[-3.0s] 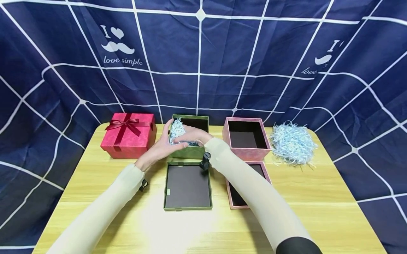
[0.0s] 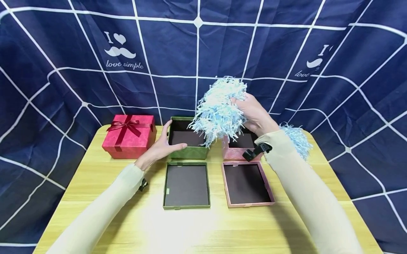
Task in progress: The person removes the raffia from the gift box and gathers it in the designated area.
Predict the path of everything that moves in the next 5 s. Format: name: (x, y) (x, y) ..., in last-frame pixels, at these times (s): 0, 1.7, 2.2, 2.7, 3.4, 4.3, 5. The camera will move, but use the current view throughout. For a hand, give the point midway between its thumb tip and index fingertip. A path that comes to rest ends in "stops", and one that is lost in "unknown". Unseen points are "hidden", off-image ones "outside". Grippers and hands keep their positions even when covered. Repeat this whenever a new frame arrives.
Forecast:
light blue raffia bundle: (219, 111) hidden hidden (321, 176) (306, 195) (310, 197) (311, 198)

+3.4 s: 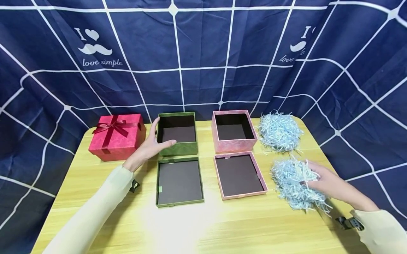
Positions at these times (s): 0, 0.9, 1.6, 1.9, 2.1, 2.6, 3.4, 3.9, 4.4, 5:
left hand: (171, 128) (171, 128) (168, 132) (166, 135) (163, 139) (155, 150) (109, 162) (90, 154) (91, 141) (101, 134)
right hand: (312, 172) (310, 175) (316, 170) (320, 168) (321, 165) (317, 158) (241, 155) (176, 165) (147, 147) (139, 135)

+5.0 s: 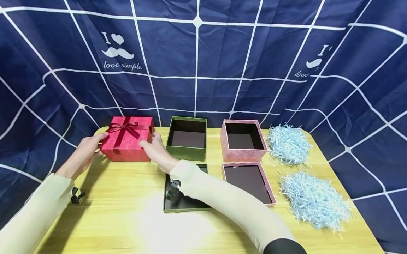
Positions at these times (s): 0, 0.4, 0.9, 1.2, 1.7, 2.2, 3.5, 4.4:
red gift box lid with ribbon bow: (127, 133) (127, 134) (128, 133) (127, 133) (126, 131) (120, 124) (99, 148) (122, 182)
left hand: (114, 135) (117, 137) (116, 136) (115, 135) (114, 134) (104, 126) (81, 137) (102, 181)
right hand: (151, 137) (147, 142) (148, 142) (148, 141) (149, 138) (145, 132) (142, 144) (148, 180)

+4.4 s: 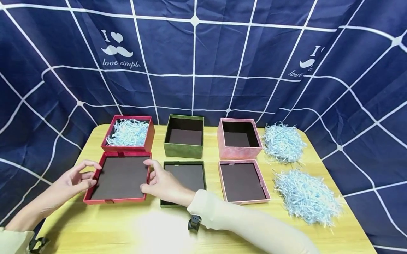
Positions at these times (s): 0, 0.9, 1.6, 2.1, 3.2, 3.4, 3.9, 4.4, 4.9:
red gift box lid with ribbon bow: (120, 178) (121, 187) stops
light blue raffia bundle: (129, 133) (129, 133) (129, 133) (129, 133) (122, 133) (120, 131) (115, 131) (115, 132) (119, 128)
left hand: (101, 177) (107, 186) (104, 181) (89, 144) (118, 131) stops
right hand: (146, 176) (144, 190) (142, 182) (143, 144) (124, 127) (126, 130) (121, 138) (120, 142) (122, 126)

